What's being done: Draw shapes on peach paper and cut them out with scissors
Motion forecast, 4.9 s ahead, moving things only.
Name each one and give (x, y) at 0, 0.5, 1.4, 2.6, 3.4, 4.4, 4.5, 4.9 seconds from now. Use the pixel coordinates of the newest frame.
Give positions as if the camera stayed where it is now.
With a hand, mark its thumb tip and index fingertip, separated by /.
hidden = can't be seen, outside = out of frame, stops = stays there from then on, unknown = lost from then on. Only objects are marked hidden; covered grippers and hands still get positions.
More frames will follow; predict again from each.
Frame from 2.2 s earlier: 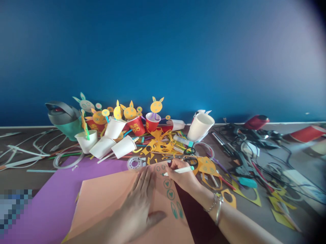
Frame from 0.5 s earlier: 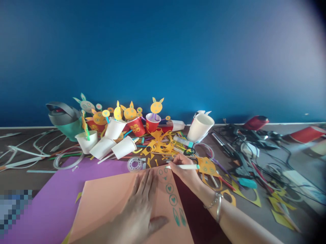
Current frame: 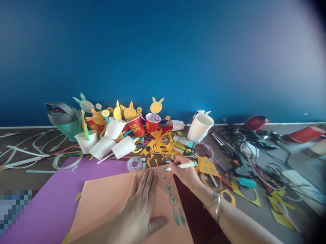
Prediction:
white marker with teal end: (183, 166) (183, 166) (182, 166) (181, 167) (181, 165) (176, 169) stops
left hand: (165, 217)/(159, 177) (165, 217)/(160, 176) (164, 217)/(159, 177) (154, 198)/(158, 178) (161, 208)/(157, 177) (160, 213)/(156, 178) stops
right hand: (171, 163)/(176, 170) (171, 163)/(176, 169) (171, 164)/(176, 170) (171, 165)/(177, 169) (170, 163)/(177, 168) (165, 166)/(171, 170) stops

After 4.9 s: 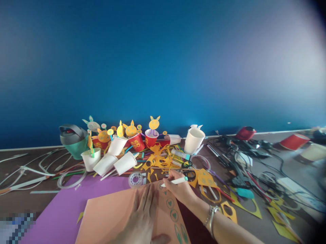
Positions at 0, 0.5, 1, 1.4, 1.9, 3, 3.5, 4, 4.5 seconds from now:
white marker with teal end: (176, 182) (176, 182) (176, 181) (176, 182) (176, 181) (185, 177) (182, 180) stops
right hand: (165, 179)/(171, 185) (166, 180)/(171, 185) (166, 179)/(171, 185) (166, 179)/(173, 185) (166, 179)/(171, 185) (172, 172)/(175, 179) (169, 177)/(177, 182) stops

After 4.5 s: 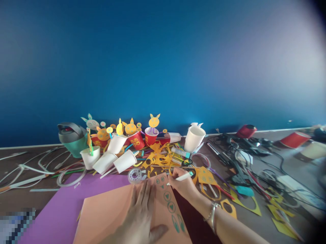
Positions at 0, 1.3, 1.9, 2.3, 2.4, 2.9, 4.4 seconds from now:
white marker with teal end: (181, 178) (175, 183) (176, 183) (177, 185) (176, 188) (177, 186) (182, 174)
right hand: (170, 176)/(176, 181) (163, 182)/(170, 185) (165, 182)/(171, 184) (164, 181)/(169, 186) (164, 181)/(168, 186) (164, 181)/(170, 186) (171, 171)/(177, 177)

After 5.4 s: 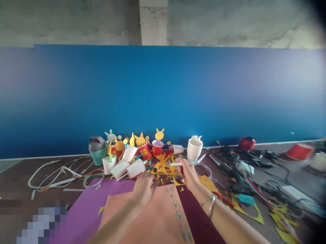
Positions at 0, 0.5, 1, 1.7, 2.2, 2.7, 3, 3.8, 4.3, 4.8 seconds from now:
white marker with teal end: (180, 164) (179, 172) (181, 166) (177, 169) (177, 165) hidden hidden hidden hidden hidden
peach paper sheet with drawn shapes: (148, 218) (148, 218) (148, 218) (148, 218) (148, 218) (152, 213) (151, 208) (146, 201) stops
black-handled scissors: hidden hidden hidden hidden hidden hidden hidden (187, 175) (195, 181) (187, 193)
small marker cap: hidden hidden hidden (163, 176) (165, 164) hidden hidden hidden hidden hidden
left hand: (157, 180)/(157, 185) (151, 163)/(151, 163) (156, 163)/(157, 162) (162, 175)/(164, 177) (160, 176)/(160, 180) (163, 177)/(161, 184) (156, 169)/(153, 176) (147, 158)/(143, 166) stops
right hand: (179, 159)/(181, 168) (175, 165)/(178, 173) (179, 161)/(180, 167) (172, 162)/(174, 171) (172, 162)/(173, 167) (168, 170)/(166, 170) (176, 165)/(178, 169) (195, 178)/(187, 173) (201, 190)/(189, 180) (197, 203)/(184, 192)

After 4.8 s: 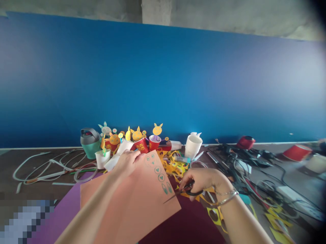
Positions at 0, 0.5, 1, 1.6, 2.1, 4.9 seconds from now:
peach paper sheet with drawn shapes: (140, 200) (138, 199) (132, 194) (131, 189) (131, 187) (140, 192)
black-handled scissors: (182, 191) (181, 189) (177, 184) (174, 176) (173, 172) hidden
left hand: (142, 155)/(138, 161) (140, 152)/(135, 160) (134, 147)/(131, 154) (128, 146)/(127, 151) (127, 145)/(126, 151) (131, 146)/(130, 155)
right hand: (193, 202)/(180, 190) (190, 198)/(179, 187) (186, 194)/(176, 184) (181, 185)/(173, 180) (179, 184)/(170, 176) unknown

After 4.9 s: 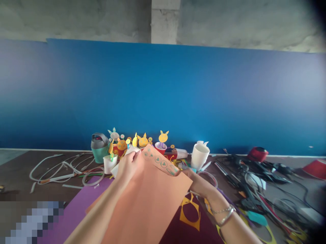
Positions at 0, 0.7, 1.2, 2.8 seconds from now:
peach paper sheet with drawn shapes: (146, 199) (148, 199) (153, 203) (166, 205)
black-handled scissors: hidden (179, 172) (180, 181) hidden
left hand: (138, 152)/(137, 161) (141, 153)/(138, 163) (146, 155)/(140, 165) (149, 156)/(146, 167)

